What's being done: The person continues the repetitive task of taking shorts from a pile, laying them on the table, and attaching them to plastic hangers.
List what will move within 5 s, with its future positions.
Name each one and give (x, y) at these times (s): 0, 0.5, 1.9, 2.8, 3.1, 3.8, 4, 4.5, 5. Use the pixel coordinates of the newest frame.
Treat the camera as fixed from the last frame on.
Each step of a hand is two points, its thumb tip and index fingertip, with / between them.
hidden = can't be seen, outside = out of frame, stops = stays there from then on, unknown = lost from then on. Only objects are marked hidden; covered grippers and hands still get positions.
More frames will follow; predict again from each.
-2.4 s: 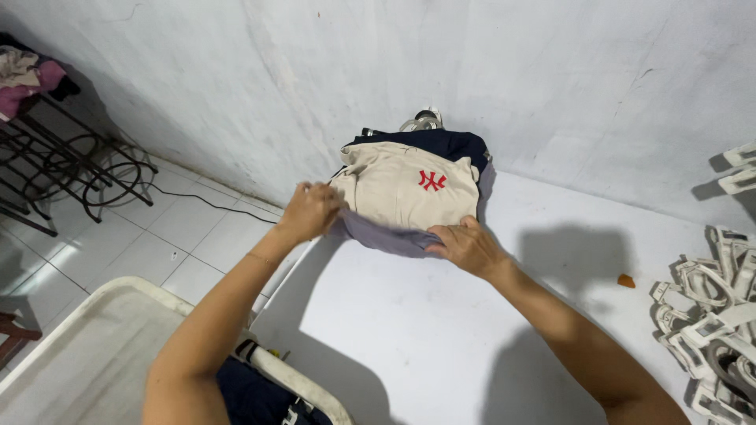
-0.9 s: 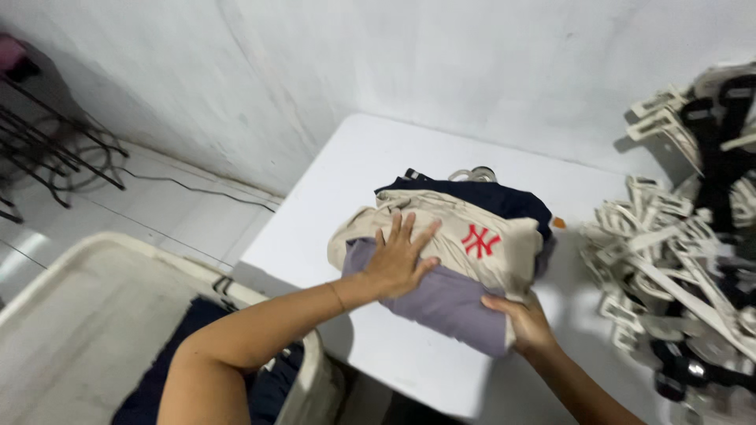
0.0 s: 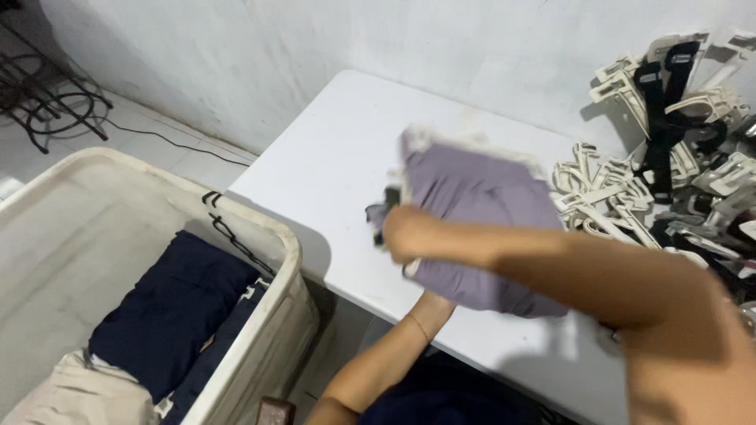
stack of shorts on hangers (purple, beige, dark): (478, 224) (449, 257) (192, 263) outside outside outside outside outside hidden
left hand: (393, 262)/(404, 252) (339, 280)/(362, 274) (126, 270)/(92, 215) outside outside outside outside (206, 348)/(224, 290) (415, 297)/(470, 308)
right hand: (403, 261)/(408, 248) (524, 285)/(544, 274) unknown

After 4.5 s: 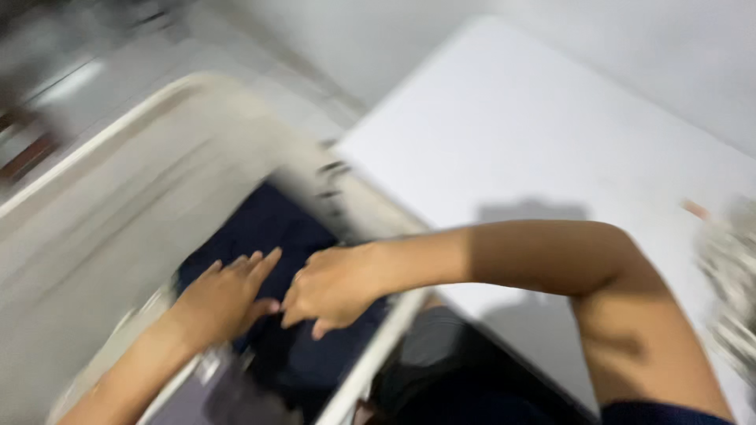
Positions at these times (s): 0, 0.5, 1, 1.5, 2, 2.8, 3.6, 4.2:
olive-brown shorts: hidden hidden outside outside outside outside (751, 375) (600, 268)
left hand: (272, 320)/(275, 261) (475, 238)/(532, 240) (570, 197)/(617, 209) (720, 333)/outside outside outside outside/(749, 345) (579, 225)/(567, 232)
right hand: (321, 345)/(292, 332) (508, 286)/(500, 262) (580, 237)/(573, 224) outside outside outside (694, 373)/(740, 360) (626, 283)/(633, 263)

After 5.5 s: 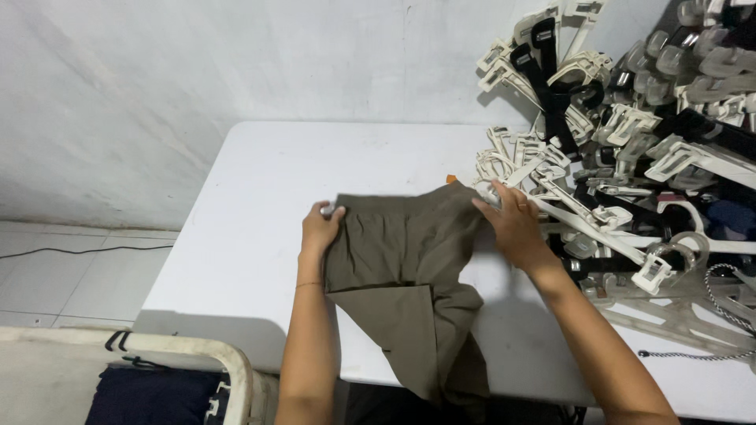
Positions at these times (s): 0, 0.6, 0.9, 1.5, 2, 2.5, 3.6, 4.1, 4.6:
olive-brown shorts: (408, 277) (410, 272) (412, 267) (411, 273) (407, 286) (404, 292) (413, 299) (418, 310) (413, 284)
left hand: (342, 216)/(329, 212) (338, 218)/(326, 188) (325, 233)/(329, 217) (349, 331)/(360, 295) (397, 240)/(395, 223) (375, 218)/(366, 201) (316, 222)/(315, 230) (343, 261)/(339, 226) (350, 209)/(325, 192)
right hand: (493, 222)/(476, 208) (482, 202)/(470, 180) (469, 251)/(472, 239) (476, 338)/(472, 339) (457, 331)/(454, 302) (435, 277)/(433, 271) (488, 227)/(470, 226) (486, 260)/(492, 251) (453, 207)/(475, 189)

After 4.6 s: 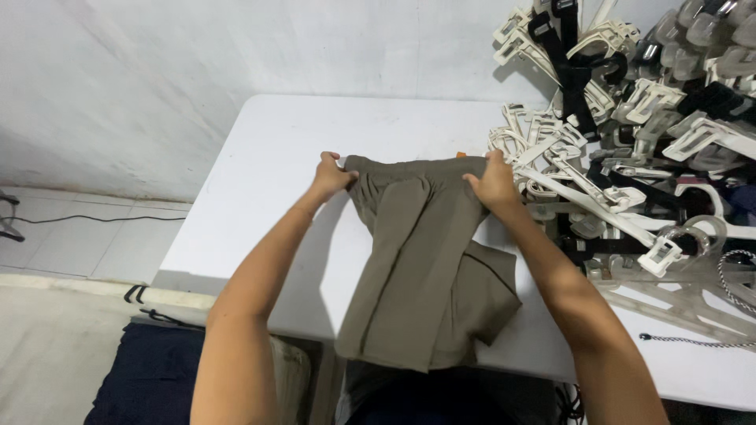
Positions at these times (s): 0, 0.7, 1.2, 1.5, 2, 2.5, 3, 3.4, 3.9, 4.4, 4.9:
olive-brown shorts: (423, 257) (420, 256) (458, 234) (461, 234) (455, 236) (450, 243) (446, 258) (442, 259) (440, 262) (428, 270) (430, 277)
left hand: (364, 181)/(339, 164) (393, 231)/(376, 224) (446, 178)/(438, 173) (420, 256)/(404, 261) (413, 252)/(401, 242) (388, 253)/(370, 249) (372, 262)/(352, 258) (343, 259)/(340, 263) (356, 234)/(344, 241) (359, 209)/(354, 211) (376, 200)/(356, 182)
right hand: (467, 182)/(491, 164) (471, 198)/(483, 191) (491, 273)/(493, 217) (495, 265)/(489, 218) (528, 281)/(511, 252) (527, 251)/(496, 228) (543, 244)/(504, 233) (554, 215)/(563, 212) (523, 225)/(523, 212) (470, 338)/(443, 323) (476, 210)/(475, 185)

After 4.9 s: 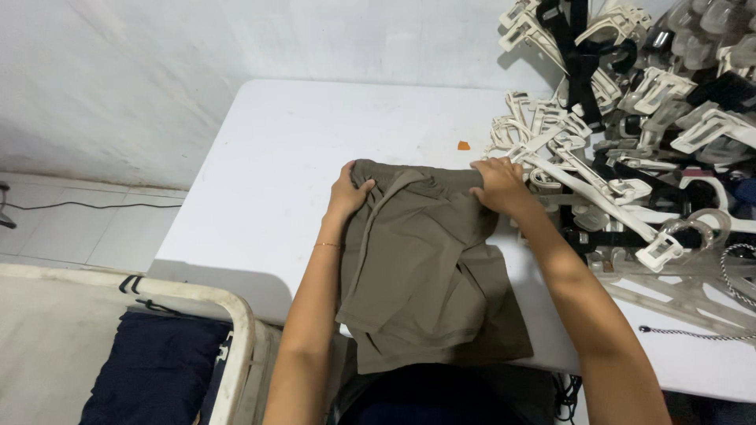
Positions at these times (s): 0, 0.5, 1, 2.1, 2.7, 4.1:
olive-brown shorts: (425, 266) (423, 261) (419, 268) (422, 263) (425, 254) (426, 250)
left hand: (372, 188)/(352, 170) (348, 194)/(354, 162) (369, 181)/(369, 178) (360, 172)/(354, 177) (353, 182)/(342, 170) (390, 200)/(369, 172)
right hand: (473, 199)/(472, 174) (489, 189)/(497, 175) (488, 207)/(483, 205) (483, 189)/(505, 176) (468, 199)/(466, 197) (495, 181)/(477, 175)

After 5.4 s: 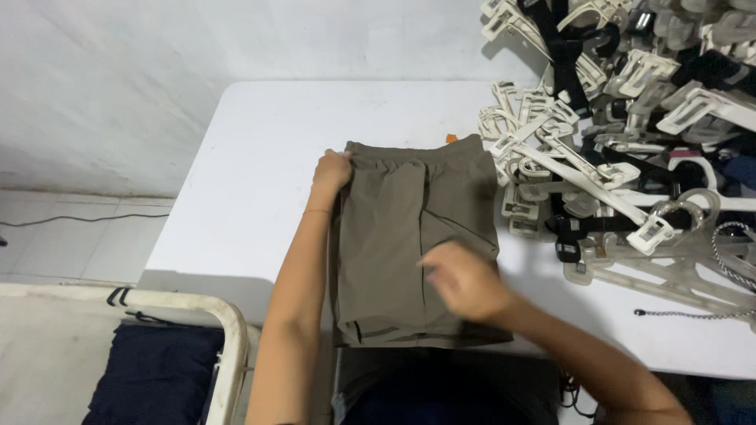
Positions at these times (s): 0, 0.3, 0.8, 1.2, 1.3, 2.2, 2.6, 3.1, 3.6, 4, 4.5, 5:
left hand: (346, 169)/(339, 169) (350, 169)/(341, 156) (484, 173)/(472, 148) (462, 161)/(455, 150) (458, 165)/(452, 153) (377, 173)/(342, 168) (360, 157)/(323, 152) (349, 157)/(343, 166) (347, 153)/(335, 161) (341, 155)/(334, 167) (331, 181)/(325, 190) (330, 198)/(323, 205)
right hand: (435, 287)/(425, 272) (485, 287)/(496, 272) (462, 287)/(457, 279) (473, 317)/(496, 300) (461, 330)/(478, 308) (462, 328)/(465, 325) (447, 327)/(453, 320) (452, 308)/(457, 308) (474, 292)/(478, 274) (467, 174)/(487, 175) (421, 230)/(436, 214) (477, 202)/(480, 202)

